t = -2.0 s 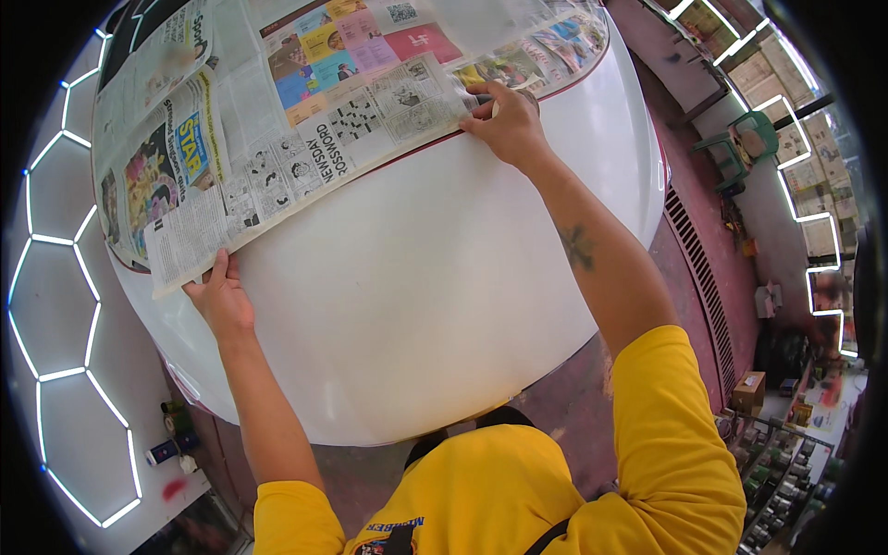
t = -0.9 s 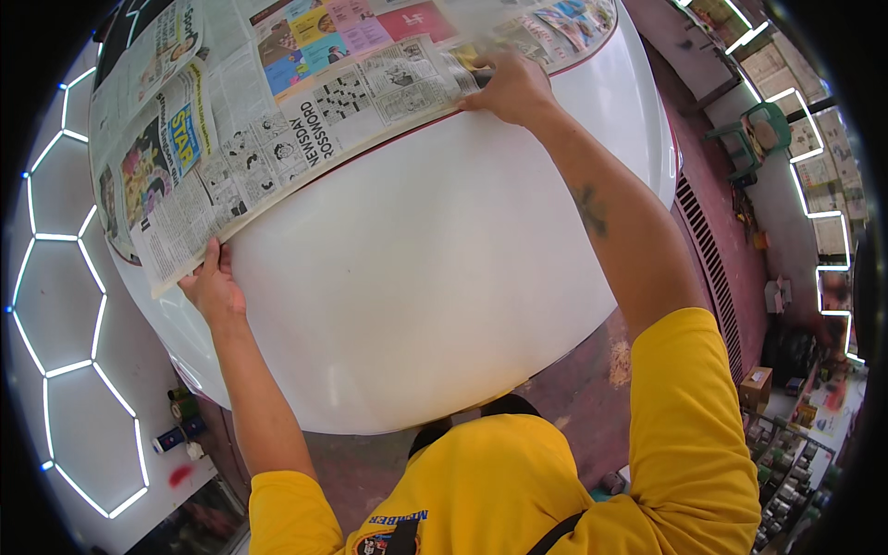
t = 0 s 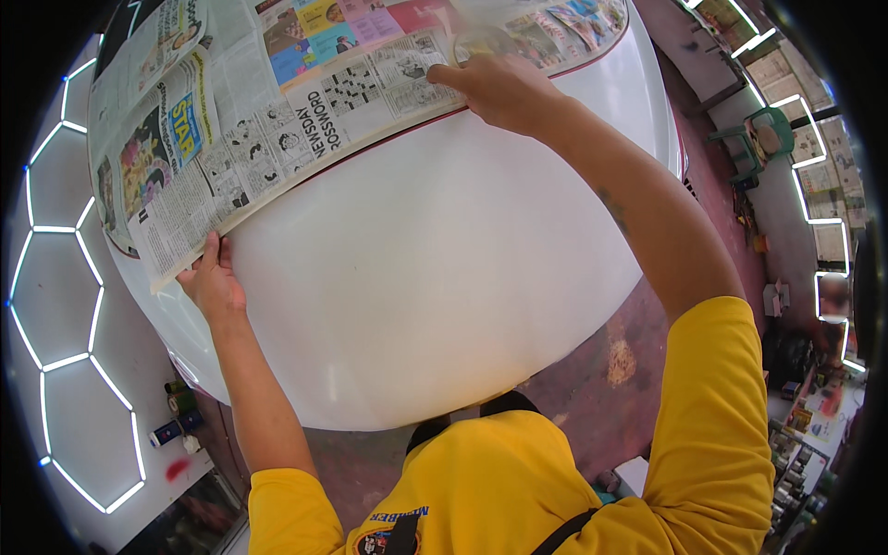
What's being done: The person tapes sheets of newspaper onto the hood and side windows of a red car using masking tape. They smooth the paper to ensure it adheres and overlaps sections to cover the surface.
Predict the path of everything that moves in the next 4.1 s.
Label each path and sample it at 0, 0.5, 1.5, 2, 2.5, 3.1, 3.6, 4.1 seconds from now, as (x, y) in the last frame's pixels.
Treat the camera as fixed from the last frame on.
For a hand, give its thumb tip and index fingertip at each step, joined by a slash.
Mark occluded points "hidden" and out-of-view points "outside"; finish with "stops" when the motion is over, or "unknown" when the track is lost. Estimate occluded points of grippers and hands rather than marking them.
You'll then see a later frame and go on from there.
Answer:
roll of masking tape: (483, 47) (501, 64) hidden hidden hidden (486, 64) (468, 61) (454, 61)
right hand: (477, 91)/(438, 79) (469, 101)/(467, 95) (442, 109)/(446, 104) (453, 106)/(458, 103) (454, 112)/(455, 109) (450, 111)/(449, 104) (432, 114)/(440, 107) (423, 117)/(431, 110)

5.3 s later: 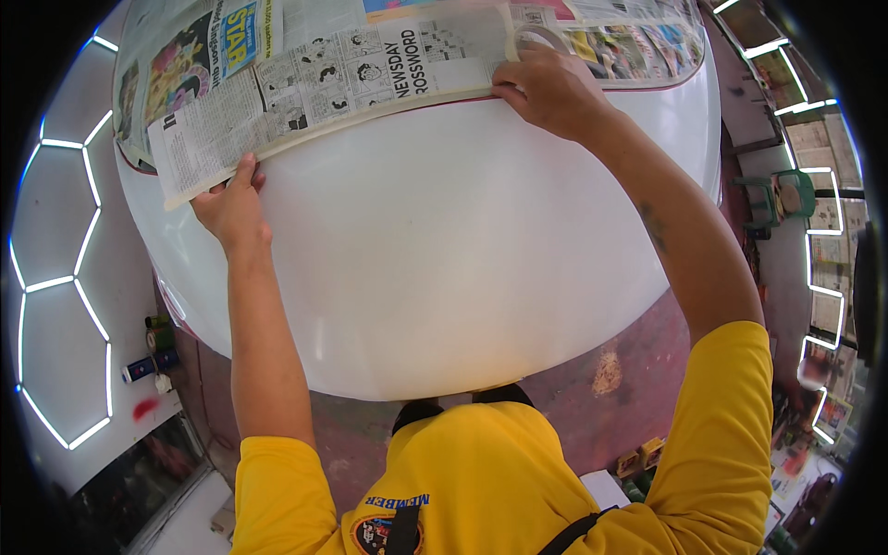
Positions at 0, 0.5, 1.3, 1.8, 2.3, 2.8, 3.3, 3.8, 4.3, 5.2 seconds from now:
roll of masking tape: (536, 44) (510, 46) (506, 50) (548, 51) (652, 106) (540, 41) (525, 45) (494, 43) (501, 41) (473, 47)
left hand: (250, 157)/(214, 155) (252, 155)/(215, 154) (251, 154)/(217, 154) (249, 157)/(214, 156) (244, 162)/(200, 157) (233, 142)/(203, 143) (245, 151)/(203, 145) stops
right hand: (500, 89)/(505, 87) (479, 90)/(486, 91) (489, 92)/(496, 93) (534, 90)/(539, 92) (594, 118)/(590, 89) (488, 80)/(488, 71) (476, 90)/(480, 83) (451, 93)/(457, 86) (463, 94)/(466, 91) (434, 97)/(440, 93)

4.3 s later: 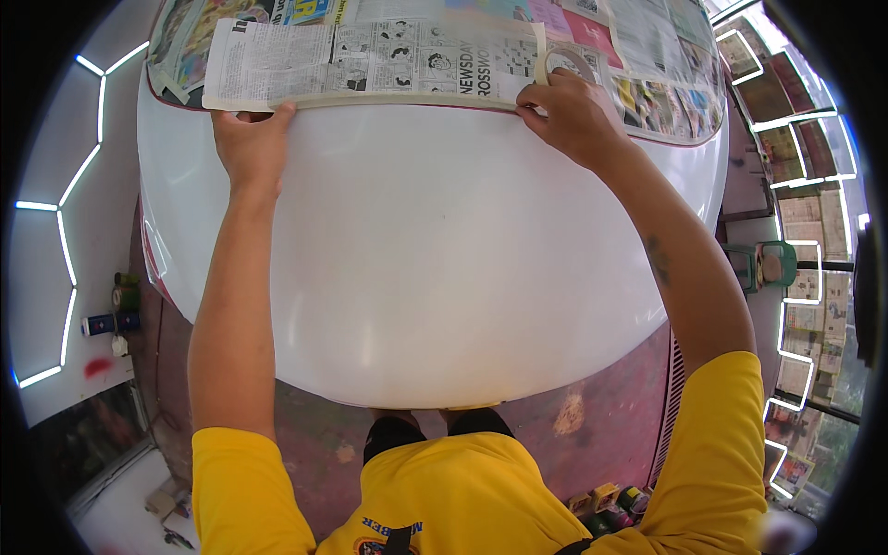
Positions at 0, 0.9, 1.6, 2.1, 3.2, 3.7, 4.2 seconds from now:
roll of masking tape: (566, 69) (541, 68) (535, 64) (543, 68) (518, 59) (522, 61) (503, 59)
right hand: (519, 108)/(521, 106) (493, 103)/(497, 102) (486, 103)/(489, 100) (504, 108)/(505, 105) (469, 99)/(470, 97) (477, 103)/(477, 99) (472, 104)/(466, 100)

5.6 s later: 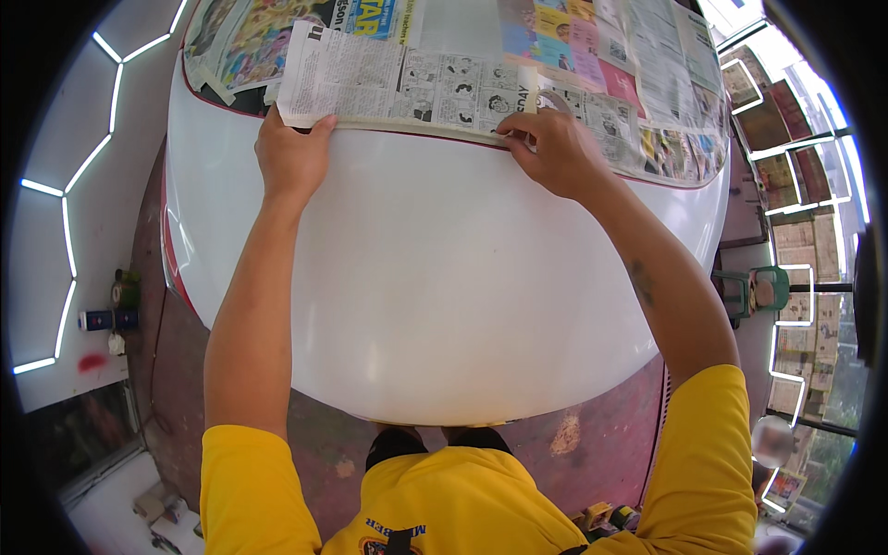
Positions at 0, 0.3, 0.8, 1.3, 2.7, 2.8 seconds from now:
newspaper strip with crossword and comics: (497, 101) (497, 102) (498, 101) (496, 100) (507, 78) (507, 78)
roll of masking tape: (554, 107) (543, 103) (547, 101) (545, 101) (477, 71) (475, 70)
right hand: (513, 142)/(503, 136) (503, 138)/(502, 136) (507, 142)/(506, 140) (503, 139)/(503, 138) (457, 133)/(456, 129) (455, 133)/(454, 128)

